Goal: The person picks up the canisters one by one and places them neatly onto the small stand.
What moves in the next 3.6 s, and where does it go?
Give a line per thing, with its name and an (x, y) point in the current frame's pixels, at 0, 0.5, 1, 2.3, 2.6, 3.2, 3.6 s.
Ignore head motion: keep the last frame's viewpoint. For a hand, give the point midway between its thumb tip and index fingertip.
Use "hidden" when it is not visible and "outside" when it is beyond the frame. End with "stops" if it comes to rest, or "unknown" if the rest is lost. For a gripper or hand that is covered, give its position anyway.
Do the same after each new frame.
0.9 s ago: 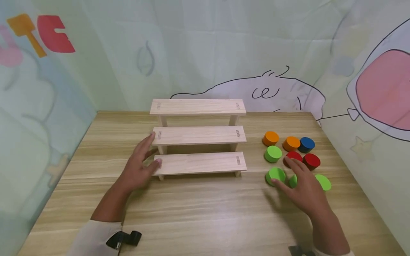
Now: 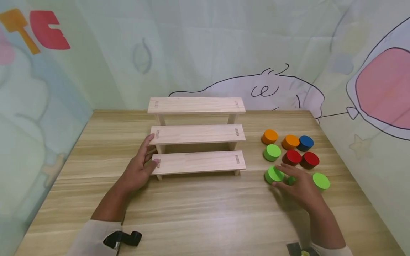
green round canister: (274, 175) (274, 175) (275, 174) (243, 118) (225, 101) (188, 88) (170, 94)
right hand: (265, 173) (264, 175) (265, 174) (233, 119) (216, 102) (180, 89) (161, 94)

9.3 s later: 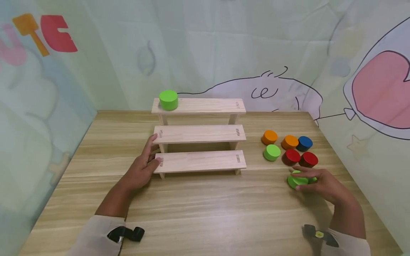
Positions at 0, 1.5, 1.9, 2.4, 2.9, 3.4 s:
green round canister: (297, 179) (295, 173) (293, 168) (290, 159) (280, 140) (254, 120)
right hand: (282, 181) (285, 172) (283, 168) (279, 161) (270, 144) (246, 122)

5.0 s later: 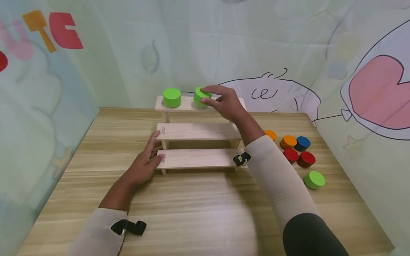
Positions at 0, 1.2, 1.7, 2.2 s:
right hand: (193, 96) (193, 96) (208, 95) (229, 110)

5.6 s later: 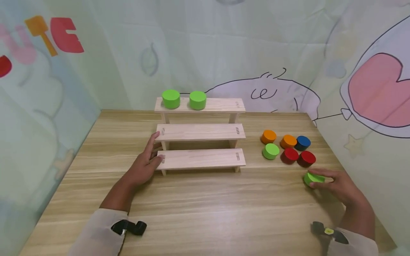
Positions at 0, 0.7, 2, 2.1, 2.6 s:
green round canister: (314, 179) (311, 171) (290, 124) (285, 119) (260, 96)
right hand: (299, 176) (298, 167) (280, 124) (275, 118) (251, 96)

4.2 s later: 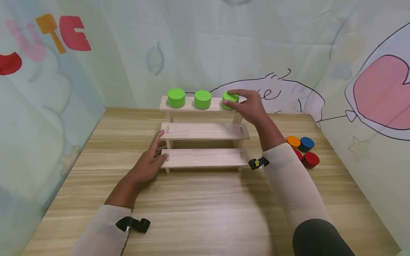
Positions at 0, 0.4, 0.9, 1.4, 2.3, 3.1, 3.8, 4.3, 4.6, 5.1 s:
right hand: (218, 98) (219, 99) (230, 100) (243, 114) (258, 143) (264, 147) (264, 151) (264, 152) (263, 152) (264, 147)

